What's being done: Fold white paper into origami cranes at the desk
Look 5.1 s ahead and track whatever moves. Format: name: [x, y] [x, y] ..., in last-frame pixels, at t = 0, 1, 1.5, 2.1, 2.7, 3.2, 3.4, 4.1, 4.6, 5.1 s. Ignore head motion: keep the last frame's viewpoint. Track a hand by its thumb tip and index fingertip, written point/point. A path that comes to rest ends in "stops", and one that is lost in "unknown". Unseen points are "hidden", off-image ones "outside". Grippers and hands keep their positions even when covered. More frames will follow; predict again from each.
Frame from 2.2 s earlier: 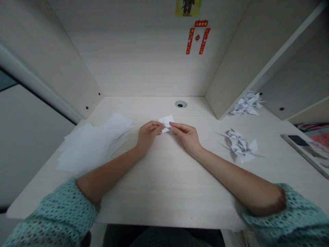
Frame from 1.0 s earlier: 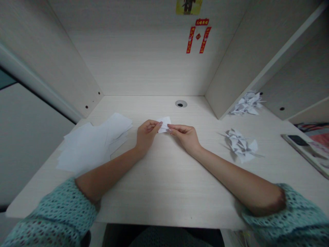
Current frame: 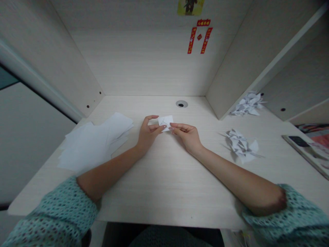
left hand: [167, 127]/[158, 118] [167, 127]/[161, 121] [167, 127]/[162, 120] [164, 124]/[158, 118] [165, 125]/[163, 121] [167, 127]/[164, 121] [167, 127]/[164, 121] [168, 128]/[160, 124] [165, 126]/[155, 121] [165, 126]/[157, 122]
right hand: [170, 129]/[170, 125] [170, 129]/[171, 126] [169, 130]/[172, 127] [168, 132]/[169, 125] [170, 130]/[169, 124] [170, 129]/[170, 125] [171, 129]/[170, 125] [170, 130]/[171, 125] [171, 129]/[177, 128] [172, 127]/[174, 125]

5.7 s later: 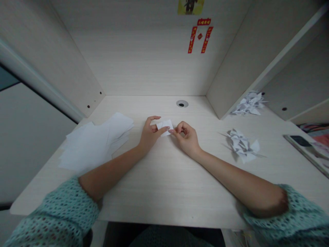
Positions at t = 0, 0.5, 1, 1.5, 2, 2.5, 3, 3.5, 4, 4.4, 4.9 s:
left hand: [169, 128]/[160, 119] [165, 126]/[164, 122] [165, 127]/[163, 122] [167, 130]/[167, 126] [165, 127]/[165, 125] [167, 126]/[165, 125] [167, 126]/[164, 125] [166, 126]/[163, 125] [166, 125]/[162, 126] stops
right hand: [171, 130]/[180, 134] [170, 130]/[172, 125] stops

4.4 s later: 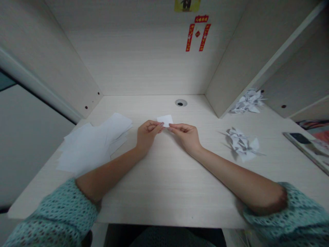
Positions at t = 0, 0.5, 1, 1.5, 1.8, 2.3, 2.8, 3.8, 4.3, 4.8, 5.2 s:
small folded white paper: [165, 121] [165, 121] [167, 122] [168, 124] [165, 123] [166, 122] [166, 122] [165, 129] [165, 125] [167, 125] [170, 125]
left hand: [164, 124]/[161, 126] [164, 125]/[159, 126] [164, 125]/[155, 128] [165, 126]/[156, 128] [163, 124]/[154, 126] [167, 129]/[156, 125] [162, 124]/[152, 127] [163, 125]/[162, 123] [168, 130]/[164, 116] [166, 128]/[165, 121] [166, 128]/[166, 123]
right hand: [169, 129]/[169, 126] [169, 129]/[171, 126] [169, 129]/[175, 125] [168, 130]/[175, 125] [169, 129]/[174, 125] [170, 129]/[176, 127] [169, 129]/[176, 127] [167, 131]/[166, 126] [168, 132]/[167, 121] [169, 130]/[168, 124] [172, 126]/[171, 127]

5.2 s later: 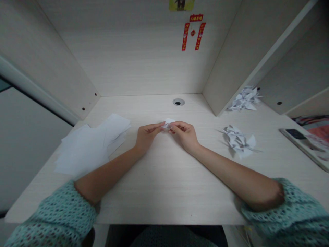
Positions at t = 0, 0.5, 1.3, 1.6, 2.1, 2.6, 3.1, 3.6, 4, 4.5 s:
right hand: [169, 125]/[168, 126] [167, 127]/[168, 126] [168, 126]/[169, 127] [169, 126]/[169, 127] [169, 126]/[170, 126] [169, 126]/[170, 126] [169, 126]/[169, 126] [168, 126]/[170, 126] [168, 127]/[173, 127] [169, 127]/[175, 128]

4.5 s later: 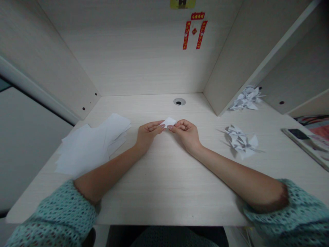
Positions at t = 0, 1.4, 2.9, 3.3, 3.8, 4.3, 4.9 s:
small folded white paper: [168, 123] [168, 122] [172, 126] [172, 126] [173, 128] [172, 127] [169, 123]
left hand: [165, 126]/[164, 121] [167, 129]/[165, 123] [170, 131]/[168, 126] [168, 129]/[168, 132] [170, 131]/[166, 139] [169, 131]/[166, 140] [165, 128]/[167, 136]
right hand: [169, 127]/[176, 128] [169, 128]/[176, 121] [170, 124]/[171, 129] [170, 125]/[173, 131] [172, 124]/[172, 126] [172, 123]/[172, 127] [173, 123]/[175, 116]

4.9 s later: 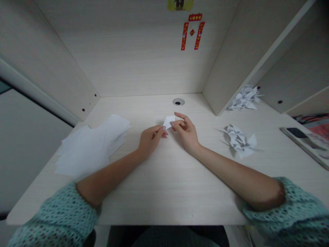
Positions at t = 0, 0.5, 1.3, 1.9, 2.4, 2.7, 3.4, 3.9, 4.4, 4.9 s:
small folded white paper: [169, 123] [167, 123] [166, 126] [165, 124] [164, 125] [161, 123] [162, 123] [163, 123] [164, 124] [167, 127]
left hand: [165, 128]/[167, 136] [167, 129]/[167, 135] [162, 125]/[162, 128] [162, 124]/[165, 131] [160, 122]/[161, 134] [157, 120]/[162, 128] [165, 127]/[162, 117] [166, 128]/[162, 117] [164, 126]/[163, 118] [168, 130]/[168, 122]
right hand: [172, 123]/[174, 116] [172, 124]/[170, 121] [167, 129]/[171, 124] [172, 126]/[167, 122] [171, 131]/[162, 132] [168, 130]/[165, 125] [166, 129]/[167, 129] [166, 129]/[169, 129] [171, 126]/[171, 127] [171, 128]/[169, 123]

